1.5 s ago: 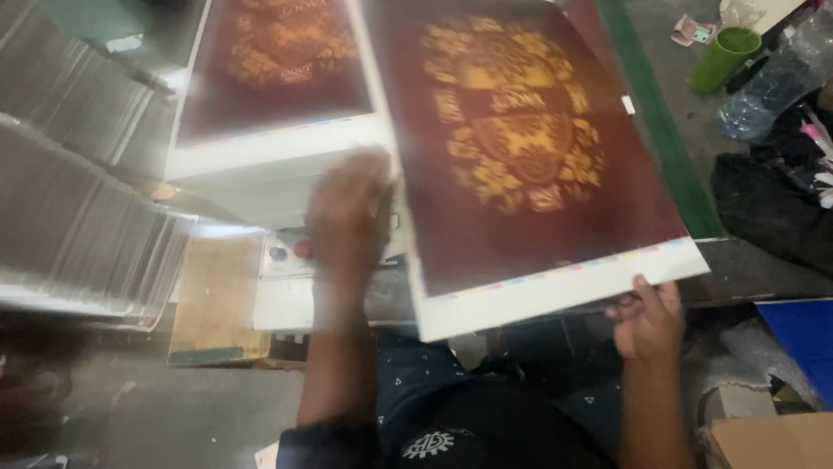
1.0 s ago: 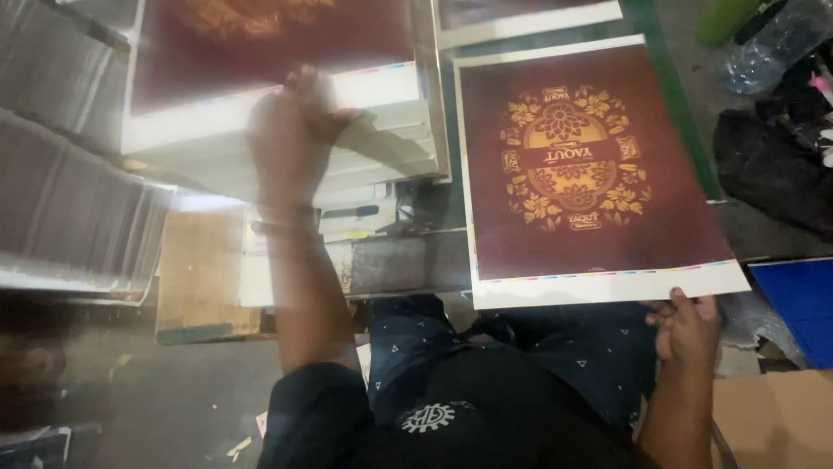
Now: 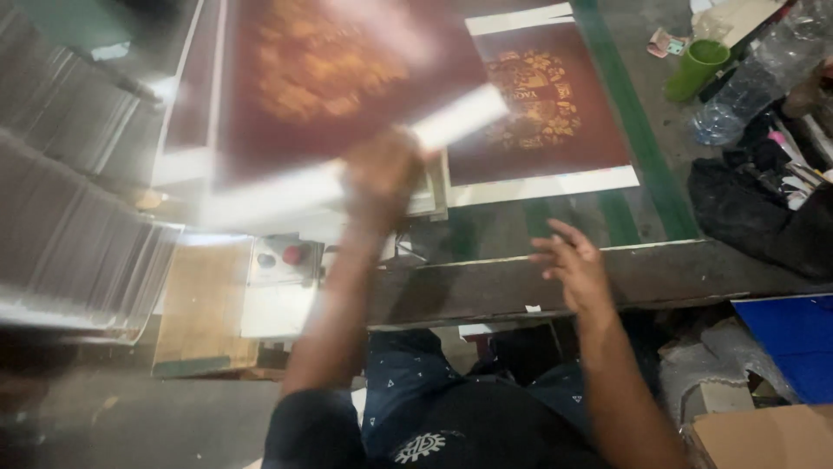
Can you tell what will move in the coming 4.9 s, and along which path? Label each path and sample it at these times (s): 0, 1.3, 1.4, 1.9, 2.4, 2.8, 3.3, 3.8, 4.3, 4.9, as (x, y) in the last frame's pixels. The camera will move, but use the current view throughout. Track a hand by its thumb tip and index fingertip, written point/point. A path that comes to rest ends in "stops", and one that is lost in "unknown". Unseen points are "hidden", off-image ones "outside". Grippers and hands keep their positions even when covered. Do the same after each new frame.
maroon and gold printed sheet: (332, 55) (538, 189) (535, 177) (509, 65) (509, 65) (509, 65) (509, 65) hidden hidden hidden
maroon and gold printed sheet: (193, 85) (289, 78) (287, 77) (257, 59) (424, 83) (526, 157) (546, 196) (573, 94) stops
maroon and gold printed sheet: hidden hidden hidden (362, 79) (362, 79) (362, 79) (290, 80) (259, 78) (414, 85) (529, 157)
left hand: (429, 151)/(414, 152) (345, 153)/(316, 139) (344, 151)/(315, 143) (309, 98)/(309, 102) (524, 255)/(524, 224) (355, 154)/(341, 133) (337, 151)/(311, 143) (300, 103)/(312, 106) (521, 240)/(515, 217) (358, 152)/(331, 111)
right hand: (557, 241)/(555, 224) (645, 308)/(649, 291) (638, 289)/(643, 275) (615, 243)/(630, 233) (565, 227)/(559, 203) (654, 300)/(664, 275) (652, 313)/(659, 296) (636, 260)/(641, 251) (551, 237)/(540, 212) (645, 306)/(652, 279)

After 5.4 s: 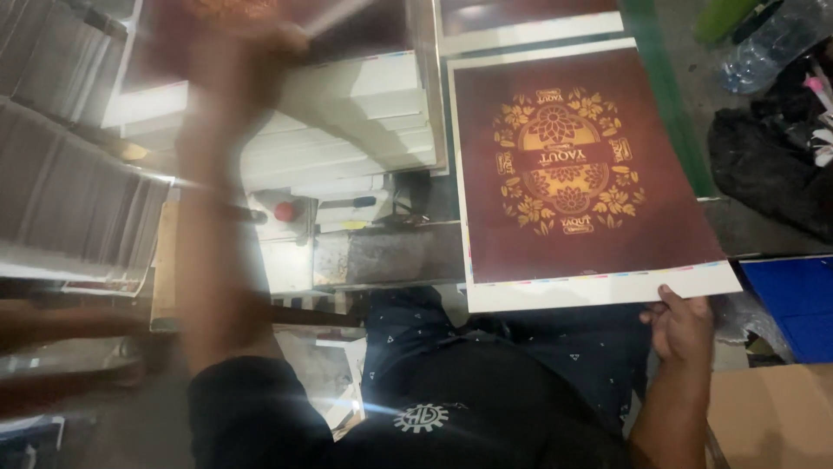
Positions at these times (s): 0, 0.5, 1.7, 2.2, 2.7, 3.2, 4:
maroon and gold printed sheet: (566, 162) (546, 102) (591, 18) (591, 18) (591, 18) hidden hidden
maroon and gold printed sheet: (234, 20) (312, 30) (554, 117) (561, 158) (546, 100) (611, 41) (611, 41)
maroon and gold printed sheet: (371, 33) (371, 33) (371, 33) (228, 19) outside (400, 18) (589, 159)
maroon and gold printed sheet: hidden hidden hidden (368, 26) (368, 26) (368, 26) outside
left hand: (291, 56)/(295, 58) (383, 124)/(369, 129) (338, 105)/(297, 54) (287, 47)/(292, 63) (324, 98)/(328, 83) (510, 216)/(506, 189) (322, 86)/(285, 67)
right hand: (663, 288)/(673, 270) (636, 208)/(637, 201) (677, 289)/(676, 267) (676, 292)/(680, 273) (650, 208)/(648, 202) (561, 222)/(550, 196) (693, 282)/(705, 266)

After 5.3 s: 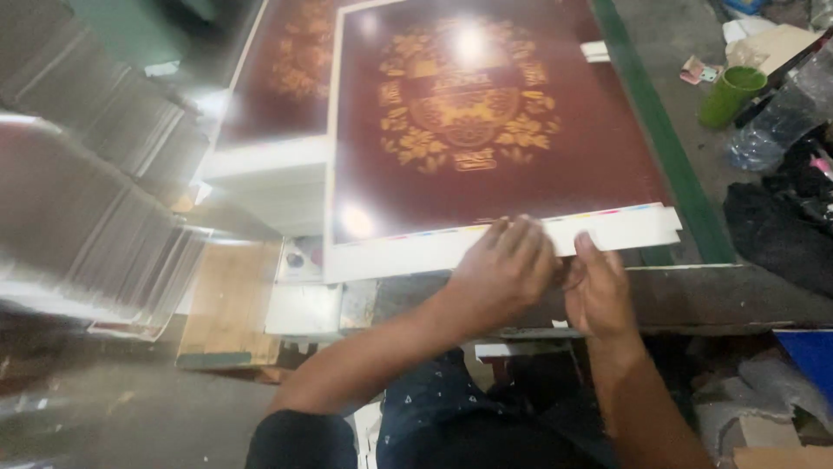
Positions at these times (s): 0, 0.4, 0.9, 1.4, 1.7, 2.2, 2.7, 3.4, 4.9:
maroon and gold printed sheet: (466, 91) (567, 153) (596, 247) (572, 200) (576, 176) (576, 176) (576, 176) hidden hidden
maroon and gold printed sheet: (297, 52) (297, 52) (350, 63) (349, 82) (354, 51) (480, 99) (595, 194) (577, 222) outside
maroon and gold printed sheet: hidden hidden hidden hidden (303, 34) (303, 34) (303, 34) (353, 85) (524, 129)
left hand: (537, 258)/(532, 237) (380, 150)/(366, 129) (361, 159)/(346, 153) (367, 150)/(363, 143) (357, 132)/(356, 143) (562, 301)/(552, 272) (398, 162)/(342, 110) (383, 155)/(355, 148) (452, 246)/(437, 213)
right hand: (575, 242)/(566, 227) (687, 321)/(699, 304) (733, 383)/(739, 377) (674, 311)/(681, 299) (684, 310)/(695, 302) (599, 246)/(592, 231) (700, 353)/(712, 329) (672, 341)/(675, 333) (660, 302)/(667, 281)

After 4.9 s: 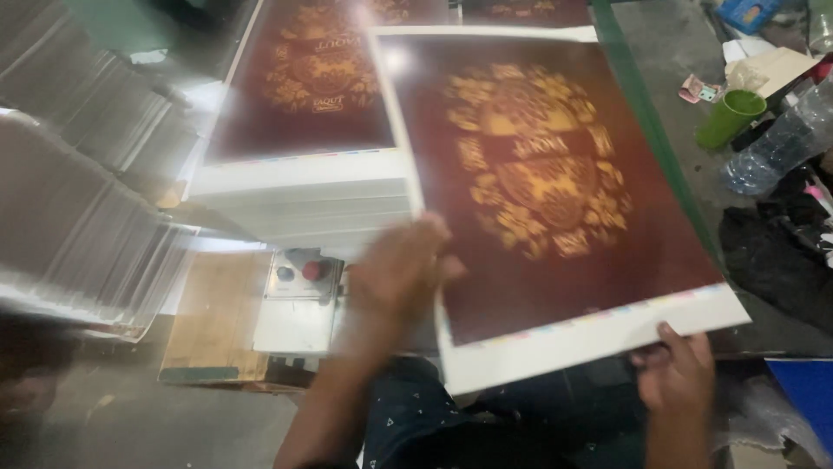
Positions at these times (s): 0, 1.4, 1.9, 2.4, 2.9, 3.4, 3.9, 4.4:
maroon and gold printed sheet: (536, 154) (569, 168) (550, 97) (550, 97) (550, 97) (550, 97) (550, 97) hidden
maroon and gold printed sheet: (323, 55) (358, 83) (364, 60) (491, 166) (600, 236) (580, 213) (549, 163) (549, 163)
maroon and gold printed sheet: hidden hidden hidden (291, 75) (291, 75) (359, 104) (331, 84) (463, 126)
left hand: (456, 268)/(443, 233) (400, 168)/(381, 165) (405, 153)/(407, 155) (561, 391)/(551, 337) (410, 200)/(367, 150) (392, 185)/(355, 172) (361, 150)/(356, 154) (560, 314)/(563, 274)
right hand: (662, 325)/(670, 304) (643, 261)/(651, 252) (602, 319)/(601, 301) (634, 309)/(641, 287) (710, 391)/(725, 374) (675, 320)/(678, 307) (661, 307)/(667, 294) (595, 280)/(589, 262)

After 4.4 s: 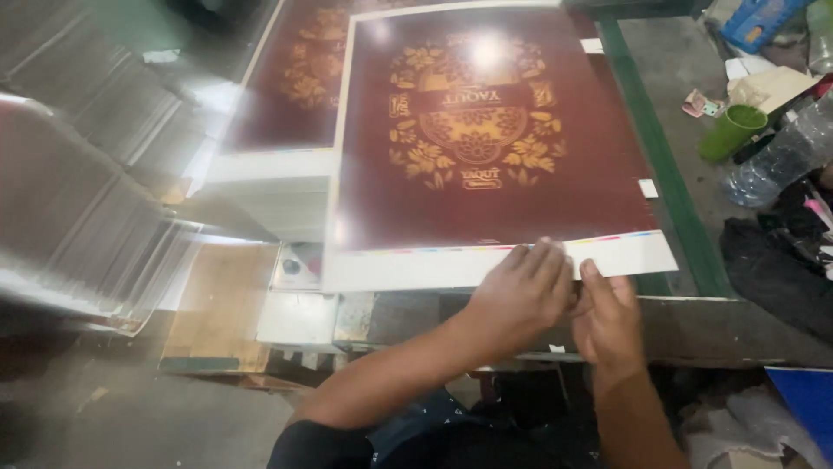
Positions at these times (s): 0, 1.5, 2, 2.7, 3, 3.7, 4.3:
maroon and gold printed sheet: (475, 104) (557, 166) (543, 70) (543, 70) (543, 70) (543, 70) hidden
maroon and gold printed sheet: (310, 59) (355, 63) (429, 83) (582, 223) (605, 263) (565, 162) (566, 67)
maroon and gold printed sheet: hidden hidden (280, 63) (280, 63) (363, 52) (366, 61) (450, 101)
left hand: (558, 294)/(562, 255) (381, 152)/(362, 145) (477, 227)/(485, 196) (406, 185)/(371, 134) (388, 168)/(376, 157) (386, 155)/(378, 148) (525, 247)/(513, 223)
right hand: (592, 268)/(587, 251) (640, 268)/(650, 267) (558, 286)/(553, 264) (697, 394)/(708, 378) (716, 419)/(724, 406) (639, 249)/(638, 241) (562, 275)/(553, 251)

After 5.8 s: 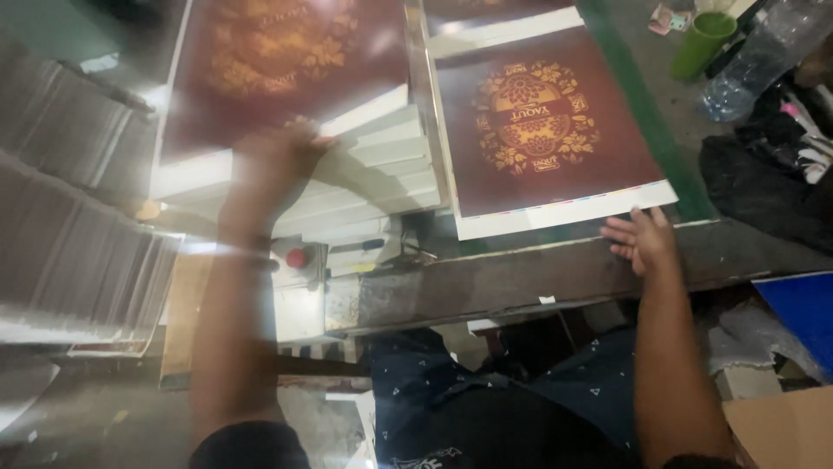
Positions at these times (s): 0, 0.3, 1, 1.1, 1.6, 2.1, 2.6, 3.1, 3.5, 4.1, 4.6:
maroon and gold printed sheet: (534, 115) (490, 21) (490, 21) (490, 21) (490, 21) (490, 21) (490, 21) hidden hidden hidden hidden
maroon and gold printed sheet: (280, 36) (288, 27) (505, 124) (538, 134) (565, 191) (535, 126) (505, 29) (505, 29) (505, 29) (505, 29) hidden
maroon and gold printed sheet: hidden (271, 34) (271, 34) (271, 34) (276, 58) (275, 43) (313, 16) (467, 89) (577, 164) (547, 141) (546, 77)
maroon and gold printed sheet: hidden hidden hidden hidden hidden hidden (256, 24) (256, 24) (256, 24) (303, 44) outside
left hand: (329, 141)/(311, 146) (323, 122)/(321, 115) (377, 197)/(363, 177) (338, 165)/(323, 132) (333, 165)/(296, 146) (334, 162)/(300, 152) (406, 153)/(398, 131) (386, 191)/(393, 171) (338, 152)/(306, 114) (325, 154)/(301, 144) (395, 143)/(385, 121)
right hand: (634, 209)/(636, 201) (597, 271)/(600, 243) (657, 267)/(657, 245) (683, 283)/(682, 261) (696, 323)/(700, 304) (626, 212)/(630, 202) (564, 224)/(558, 205) (621, 231)/(621, 216) (698, 299)/(711, 281) (636, 226)/(644, 214) (579, 224)/(574, 209)

